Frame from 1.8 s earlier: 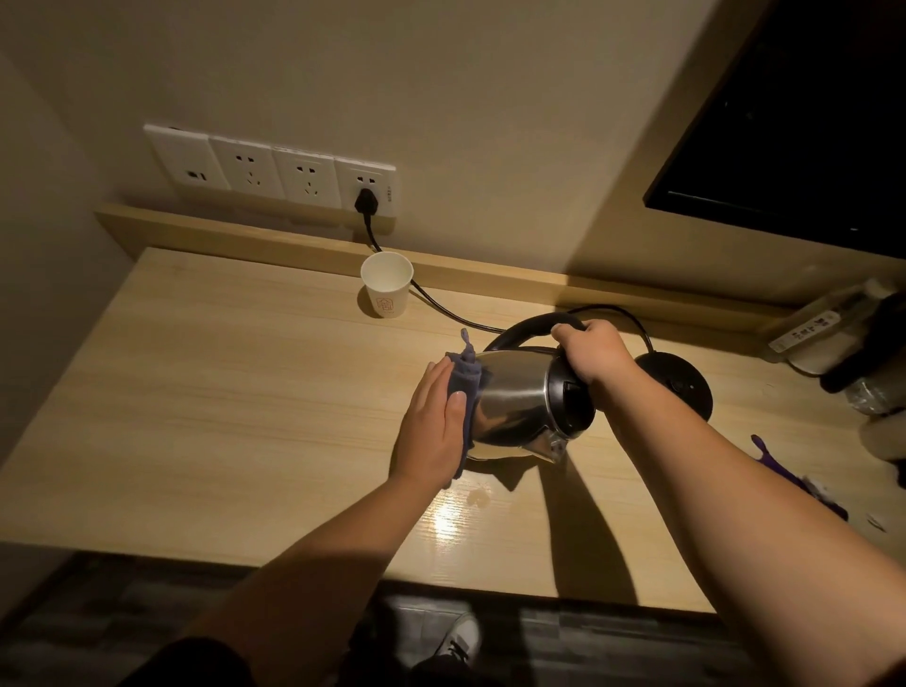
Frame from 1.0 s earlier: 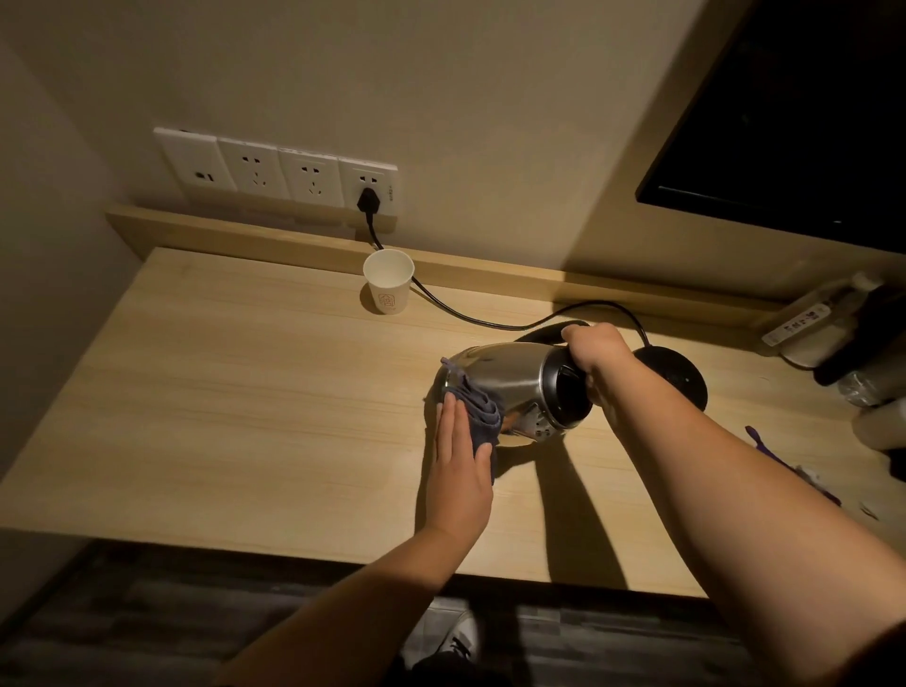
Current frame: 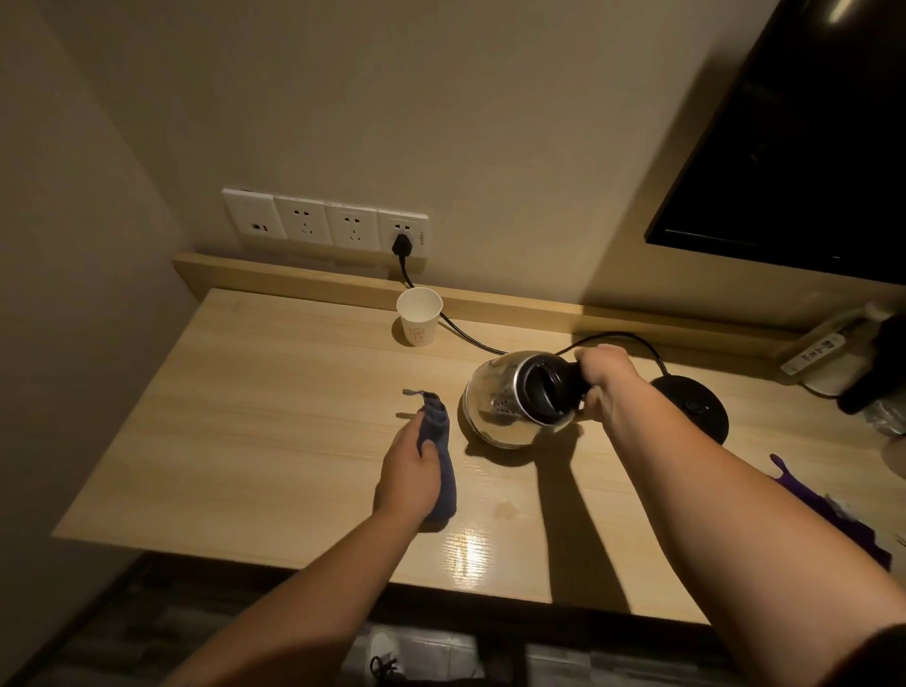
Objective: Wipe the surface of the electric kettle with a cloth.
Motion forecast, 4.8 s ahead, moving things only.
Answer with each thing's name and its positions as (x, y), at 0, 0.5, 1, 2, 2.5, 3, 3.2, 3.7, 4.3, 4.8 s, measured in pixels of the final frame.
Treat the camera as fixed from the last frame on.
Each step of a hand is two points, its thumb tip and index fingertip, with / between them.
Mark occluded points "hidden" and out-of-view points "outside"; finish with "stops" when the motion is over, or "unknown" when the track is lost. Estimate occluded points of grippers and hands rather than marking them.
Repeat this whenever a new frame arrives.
stainless steel electric kettle: (518, 401) (523, 403) (518, 408) (542, 404) (564, 406) (554, 407) (552, 408) (542, 413) (548, 394) (550, 386)
blue-gray cloth: (437, 460) (434, 438) (442, 429) (497, 381) (546, 374) (498, 400) (493, 398) (497, 394) (532, 392) (515, 394)
left hand: (425, 438)/(422, 409) (424, 416)/(426, 395) (431, 403)/(435, 386) (489, 360)/(488, 328) (545, 372)/(538, 341) (494, 368)/(500, 386) (489, 366)/(494, 380) (504, 356)/(515, 376) (527, 393)/(522, 372) (510, 399)/(500, 377)
right hand: (576, 358)/(573, 355) (572, 355)/(568, 371) (550, 387)/(574, 394) (609, 390)/(594, 413) (622, 389)/(604, 413) (626, 390)/(608, 415) (624, 389)/(608, 415) (614, 388)/(606, 419) (608, 379)/(593, 408) (610, 383)/(594, 404)

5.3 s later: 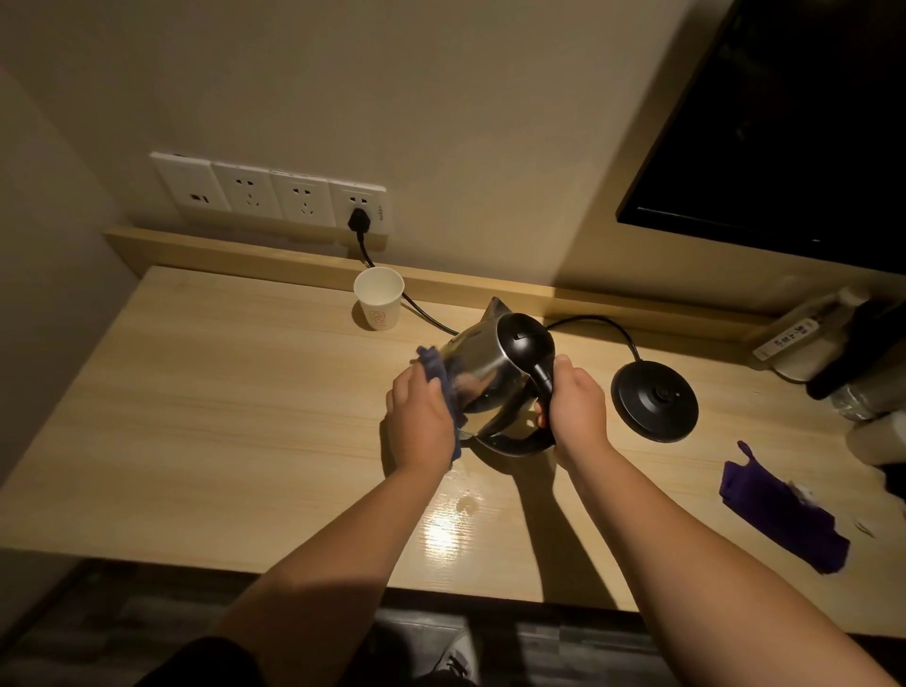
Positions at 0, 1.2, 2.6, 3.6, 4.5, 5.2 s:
stainless steel electric kettle: (494, 373) (489, 353) (492, 358) (484, 357) (502, 369) (501, 369)
blue-gray cloth: (440, 385) (515, 355) (448, 413) (470, 396) (424, 367) (432, 365)
left hand: (430, 378)/(422, 361) (508, 399)/(516, 349) (430, 449)/(465, 404) (458, 427)/(488, 378) (417, 339)/(426, 329) (430, 367)/(434, 347)
right hand: (563, 361)/(543, 383) (559, 347)/(529, 364) (564, 351)/(540, 364) (552, 344)/(532, 360) (572, 358)/(549, 376) (571, 354)/(551, 374)

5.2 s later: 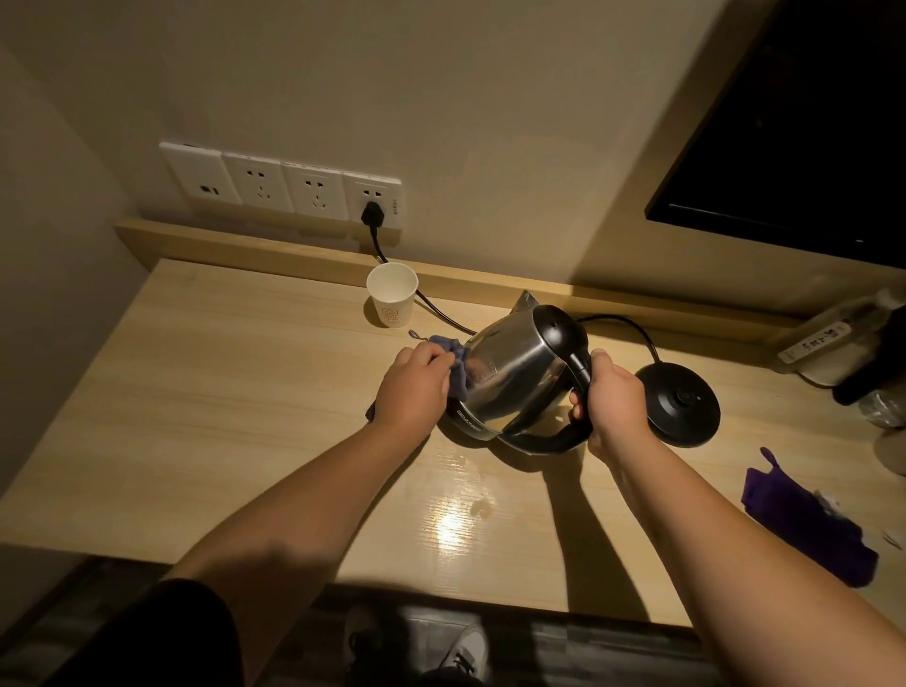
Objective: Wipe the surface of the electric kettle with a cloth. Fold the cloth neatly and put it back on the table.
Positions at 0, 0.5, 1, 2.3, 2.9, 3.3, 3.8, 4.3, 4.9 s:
stainless steel electric kettle: (517, 370) (509, 362) (506, 374) (625, 395) stops
blue-gray cloth: (447, 365) (472, 428) (483, 482) (475, 511) (393, 511) (282, 479) (194, 483) (211, 497) (240, 468)
left hand: (445, 368)/(449, 347) (479, 443)/(487, 417) (490, 456)/(499, 445) (495, 454)/(507, 450) (385, 496)/(398, 480) (232, 509)/(261, 441) (160, 427)/(194, 400) (196, 430)/(234, 407) (227, 421)/(264, 382)
right hand: (593, 357)/(572, 377) (583, 344)/(564, 365) (577, 347)/(566, 379) (512, 436)/(503, 390) (419, 463)/(432, 451) (310, 437)/(318, 439) (236, 518)/(240, 494) (306, 529)/(318, 490) (307, 441)/(298, 434)

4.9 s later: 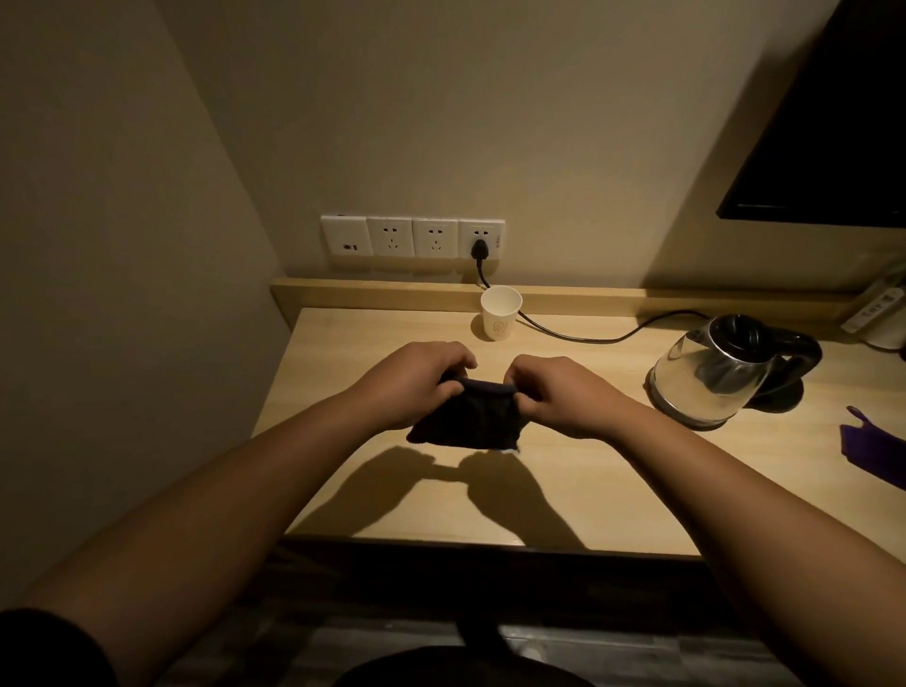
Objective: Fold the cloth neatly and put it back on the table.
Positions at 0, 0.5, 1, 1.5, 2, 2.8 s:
blue-gray cloth: (470, 418) (499, 439) (499, 446) stops
left hand: (461, 382)/(478, 356) (460, 414)/(467, 413) (454, 489)/(465, 479) (461, 442)/(465, 438) (460, 421)/(452, 417) (485, 473)/(474, 425)
right hand: (513, 395)/(506, 391) (540, 417)/(536, 416) (539, 481)/(537, 486) (533, 446)/(531, 449) (529, 427)/(535, 426) (519, 464)/(519, 429)

